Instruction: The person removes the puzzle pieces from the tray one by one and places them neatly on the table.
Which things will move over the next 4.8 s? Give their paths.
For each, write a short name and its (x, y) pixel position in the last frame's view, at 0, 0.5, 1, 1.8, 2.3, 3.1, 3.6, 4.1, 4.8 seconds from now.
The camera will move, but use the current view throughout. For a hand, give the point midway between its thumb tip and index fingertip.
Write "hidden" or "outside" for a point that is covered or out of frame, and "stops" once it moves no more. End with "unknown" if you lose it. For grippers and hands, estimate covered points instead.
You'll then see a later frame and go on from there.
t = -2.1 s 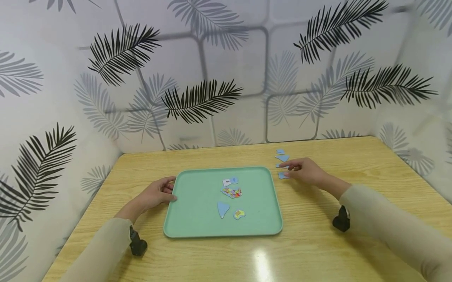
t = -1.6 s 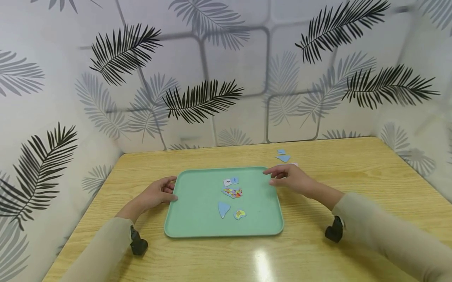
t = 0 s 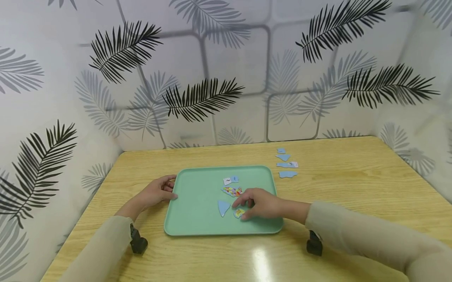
small yellow-green puzzle piece: (239, 212) (240, 212) (240, 212) (250, 201) (269, 188) (289, 183) stops
right hand: (238, 207) (238, 210) (238, 209) (247, 198) (263, 185) (282, 180) stops

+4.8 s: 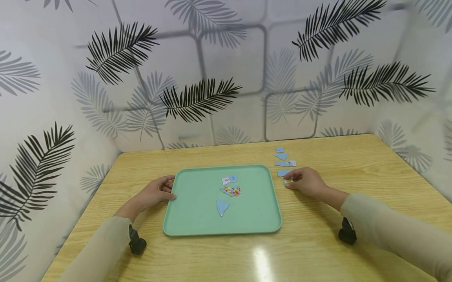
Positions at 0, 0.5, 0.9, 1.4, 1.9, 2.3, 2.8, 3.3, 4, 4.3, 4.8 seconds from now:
multicolored patterned puzzle piece: (232, 191) (232, 191) (232, 191) (232, 191) (232, 191) (232, 191) (231, 191) (230, 191) (230, 192) (232, 190) (243, 191)
right hand: (281, 179) (281, 178) (278, 175) (262, 175) (242, 181) (235, 185) (233, 188) (232, 188) (231, 189) (233, 188) (243, 188)

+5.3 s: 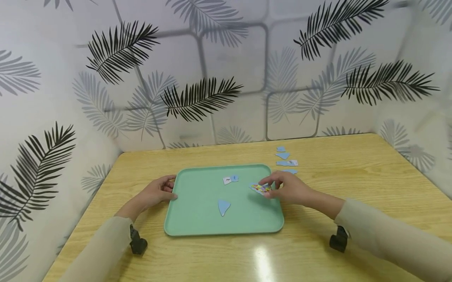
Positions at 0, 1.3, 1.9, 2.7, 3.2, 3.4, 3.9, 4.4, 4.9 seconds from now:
multicolored patterned puzzle piece: (261, 189) (295, 190) (295, 193) stops
right hand: (261, 186) (293, 187) (292, 189) (293, 189) (292, 186) (289, 182) (269, 173) (245, 171) (233, 172)

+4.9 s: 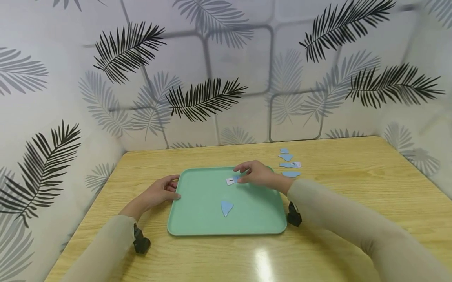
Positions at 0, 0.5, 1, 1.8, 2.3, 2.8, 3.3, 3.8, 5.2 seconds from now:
white and blue puzzle piece: (233, 180) (234, 180) (234, 180) (236, 180) (249, 177) (268, 180) (292, 190) (303, 201) (303, 206)
right hand: (236, 173) (236, 176) (235, 177) (238, 177) (251, 175) (269, 178) (290, 187) (300, 197) (299, 201)

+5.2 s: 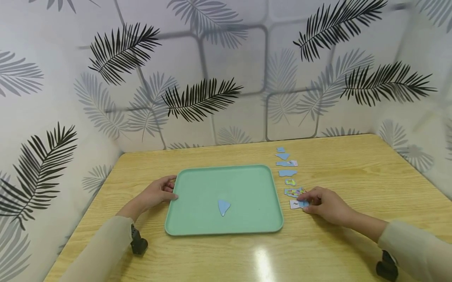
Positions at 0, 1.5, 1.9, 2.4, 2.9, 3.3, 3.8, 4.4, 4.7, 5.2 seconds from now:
blue triangular puzzle piece: (224, 207) (224, 207) (224, 207) (224, 207) (224, 207) (224, 206) (225, 206) (229, 205) (237, 200) (256, 198)
right hand: (296, 199) (251, 187) (235, 192) (226, 197) (224, 201) (224, 201) (225, 201) (232, 200) (238, 195) (255, 194)

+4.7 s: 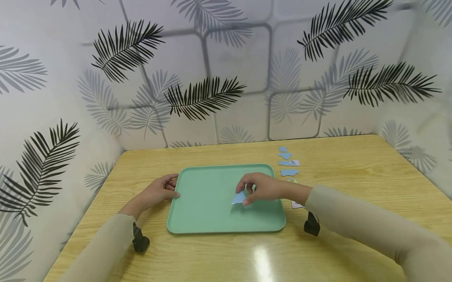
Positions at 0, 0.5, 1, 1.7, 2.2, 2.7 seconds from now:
blue triangular puzzle piece: (239, 199) (258, 198) (285, 201) (303, 210) (304, 215) (305, 216)
right hand: (240, 194) (258, 193) (282, 198) (299, 207) (300, 210) (300, 211)

